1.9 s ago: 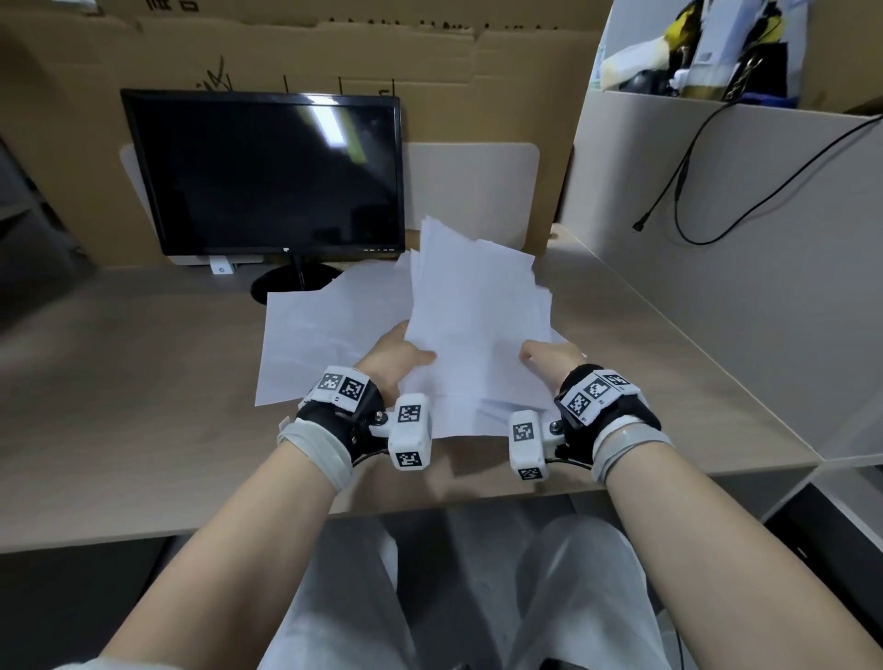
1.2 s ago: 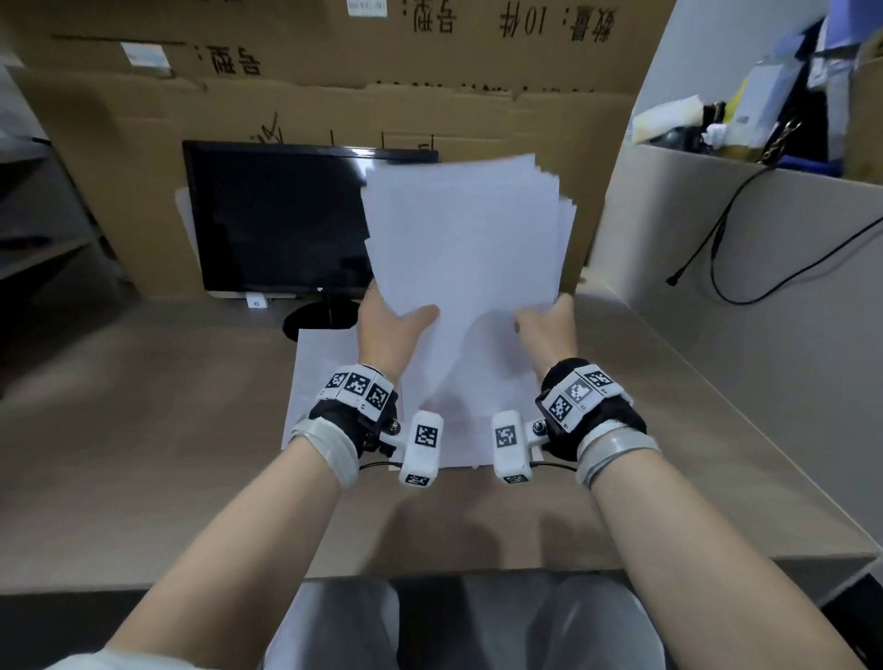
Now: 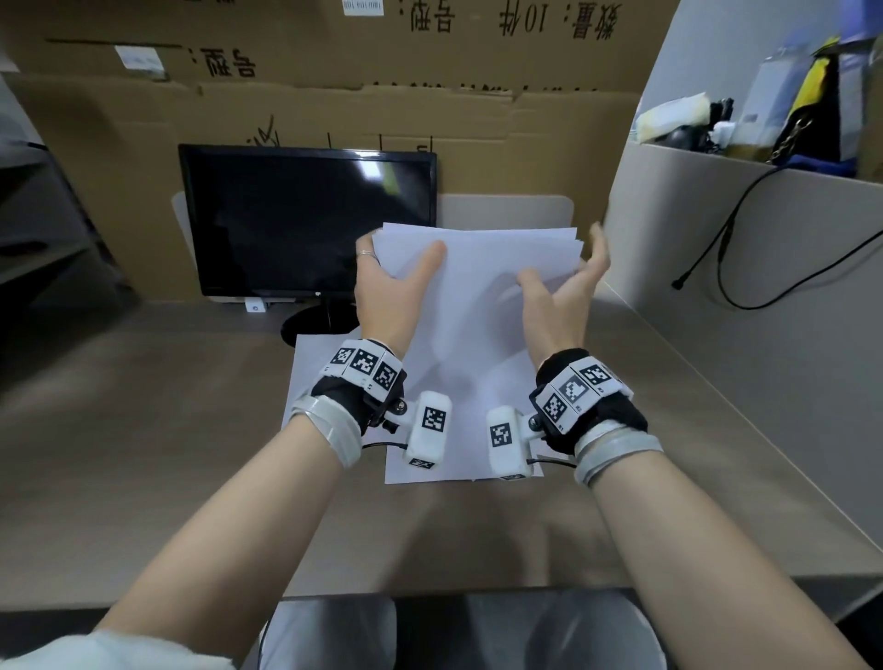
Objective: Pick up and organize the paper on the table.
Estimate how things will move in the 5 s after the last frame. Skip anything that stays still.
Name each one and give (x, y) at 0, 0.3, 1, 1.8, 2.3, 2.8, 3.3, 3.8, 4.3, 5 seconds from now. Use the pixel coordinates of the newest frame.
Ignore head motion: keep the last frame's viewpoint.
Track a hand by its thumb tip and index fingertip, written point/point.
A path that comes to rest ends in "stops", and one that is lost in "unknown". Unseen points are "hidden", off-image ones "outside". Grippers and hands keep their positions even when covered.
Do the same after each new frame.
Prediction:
stack of white paper sheets: (472, 321) (473, 323) (461, 300) (465, 385) (466, 389) (469, 398) (489, 389) (488, 347) (487, 343) (537, 384)
left hand: (438, 245)/(399, 238) (442, 282)/(410, 270) (422, 308)/(412, 292) (433, 402)/(424, 404) (424, 391)/(403, 401) (416, 430)/(399, 422) (433, 422)/(437, 402) (437, 363)/(438, 361) (431, 363)/(427, 364) (493, 391)/(476, 393)
right hand: (528, 275)/(588, 230) (534, 291)/(550, 232) (512, 318)/(515, 297) (506, 403)/(513, 410) (498, 404)/(520, 401) (527, 430)/(532, 428) (539, 429)/(539, 417) (516, 366)/(523, 362) (503, 371)/(517, 369) (568, 419)/(592, 411)

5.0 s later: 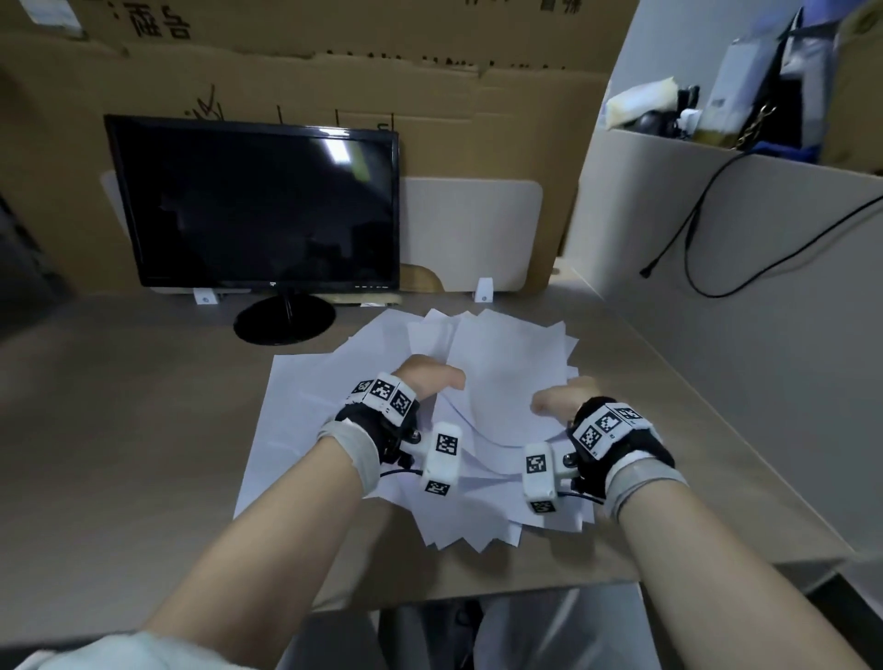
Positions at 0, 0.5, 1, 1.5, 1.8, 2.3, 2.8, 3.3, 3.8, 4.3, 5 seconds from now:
stack of white paper sheets: (505, 377) (482, 371) (469, 367) (466, 271) (457, 257) (441, 290) (440, 296) (429, 295) (425, 296) (435, 281) (552, 357)
left hand: (459, 385)/(442, 388) (432, 385)/(412, 395) (437, 374)/(431, 356) (420, 324)/(411, 287) (416, 288)/(399, 263) (393, 269)/(378, 271) (404, 263)/(385, 257) (392, 264)/(378, 257) (404, 292)/(387, 281) (416, 332)/(401, 328) (448, 347)/(414, 365)
right hand: (536, 413)/(561, 403) (530, 386)/(528, 384) (523, 383)/(556, 371) (524, 319)/(530, 309) (542, 282)/(536, 271) (538, 292)/(527, 285) (530, 349)/(515, 327) (477, 319)/(498, 287) (469, 311)/(504, 282) (459, 339)/(472, 331) (568, 386)/(575, 395)

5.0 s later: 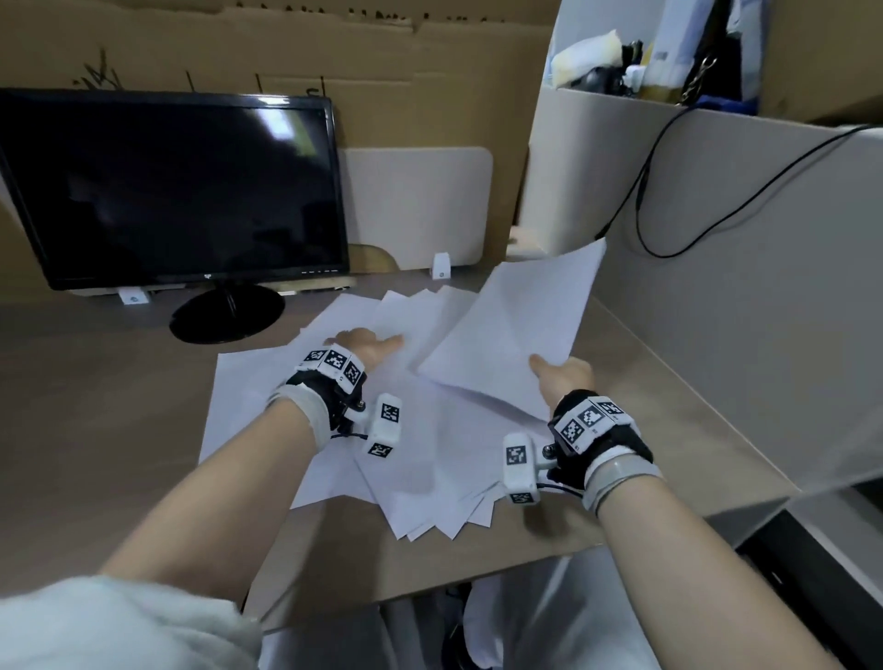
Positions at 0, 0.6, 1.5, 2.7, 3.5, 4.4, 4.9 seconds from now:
stack of white paper sheets: (513, 332) (442, 339) (386, 336) (238, 334) (188, 383) (201, 385) (149, 315)
left hand: (407, 330)/(374, 352) (354, 348)/(328, 351) (256, 362)/(258, 369) (207, 368)/(192, 383) (131, 404)/(134, 417) (167, 429)/(167, 437) (125, 399)/(108, 378)
right hand: (531, 359)/(539, 367) (471, 356)/(473, 361) (416, 352)/(431, 358) (359, 377)/(384, 364) (308, 375)/(327, 369) (314, 368)/(307, 381) (287, 330)/(293, 327)

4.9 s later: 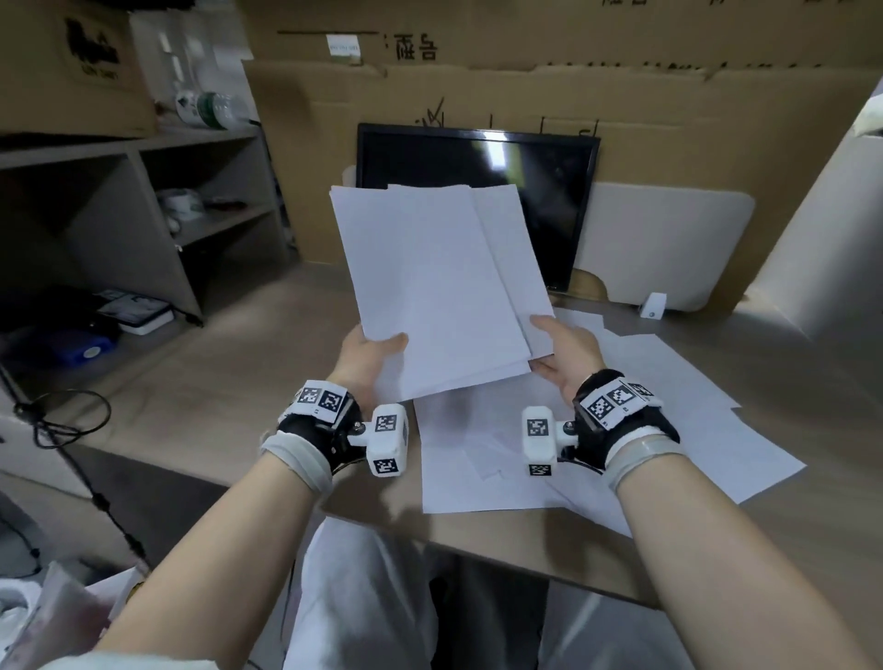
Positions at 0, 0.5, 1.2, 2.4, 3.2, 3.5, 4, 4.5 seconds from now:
stack of white paper sheets: (439, 287) (529, 286) (567, 293) (567, 308) (602, 349) (613, 364) (628, 376) (642, 369)
left hand: (406, 342)/(401, 325) (496, 297)/(483, 288) (541, 297)/(509, 273) (548, 342)/(531, 322) (527, 379)/(534, 372) (527, 366)/(510, 368) (529, 381)/(494, 364) (562, 382)/(513, 369)
right hand: (528, 324)/(530, 323) (568, 314)/(585, 307) (629, 287)/(644, 285) (608, 349)/(618, 344) (630, 384)/(627, 387) (641, 395)/(631, 401) (664, 412)/(661, 420) (673, 403)/(680, 408)

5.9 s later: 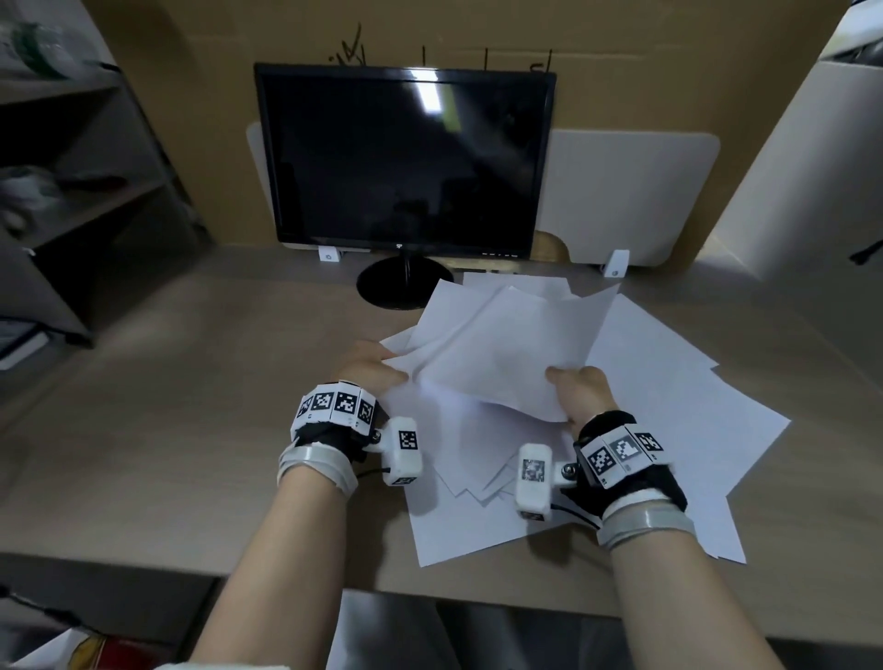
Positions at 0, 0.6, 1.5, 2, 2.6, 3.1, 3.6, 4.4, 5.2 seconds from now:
stack of white paper sheets: (510, 348) (523, 351) (531, 344) (502, 346) (450, 370) (471, 356) (516, 263) (513, 301) (551, 305)
left hand: (404, 385)/(398, 373) (452, 369)/(421, 376) (457, 352)/(448, 343) (395, 372)/(390, 380) (408, 392)/(389, 396) (413, 387)/(401, 373) (444, 329)/(438, 308) (452, 331)/(438, 300) (497, 357)/(487, 333)
right hand: (551, 377)/(552, 385) (564, 379)/(562, 385) (568, 373)/(567, 379) (555, 364)/(554, 371) (488, 384)/(498, 395) (518, 405)/(517, 383) (564, 354)/(568, 322) (559, 339)/(604, 306) (607, 367)/(604, 362)

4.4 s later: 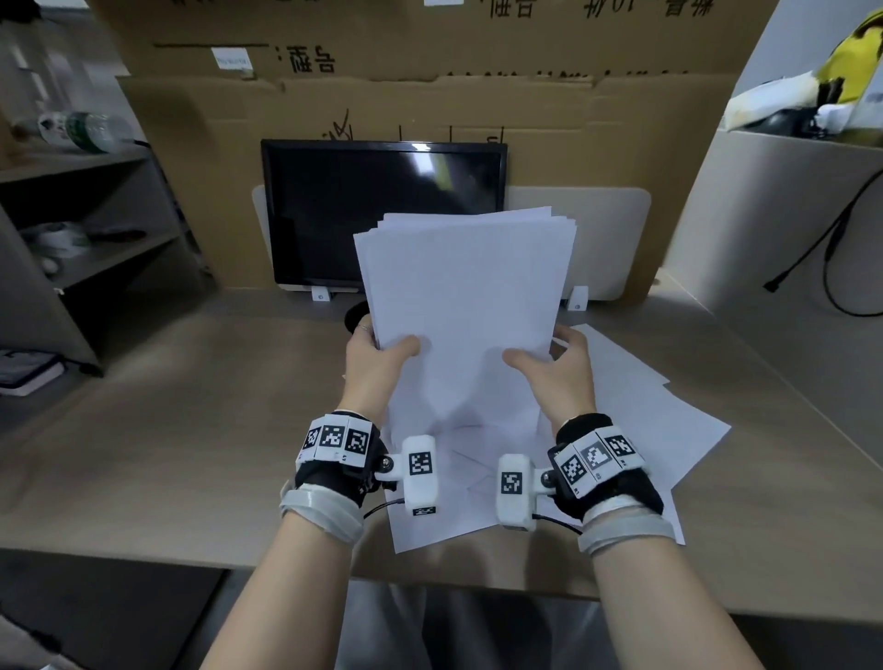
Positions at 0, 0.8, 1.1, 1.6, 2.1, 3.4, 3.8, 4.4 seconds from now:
stack of white paper sheets: (465, 321) (497, 324) (597, 373) (611, 423) (603, 414) (485, 377) (491, 377) (515, 377)
left hand: (415, 346)/(403, 321) (454, 368)/(446, 349) (532, 395)/(536, 392) (550, 416)/(545, 430) (554, 410)/(550, 421) (438, 378)/(421, 397) (440, 372)/(440, 377) (478, 392)/(476, 388)
right hand: (502, 350)/(542, 324) (546, 375)/(542, 370) (640, 412)/(631, 403) (663, 460)/(651, 442) (642, 439)/(636, 416) (527, 400)/(527, 397) (547, 406)/(533, 402) (562, 404)/(554, 394)

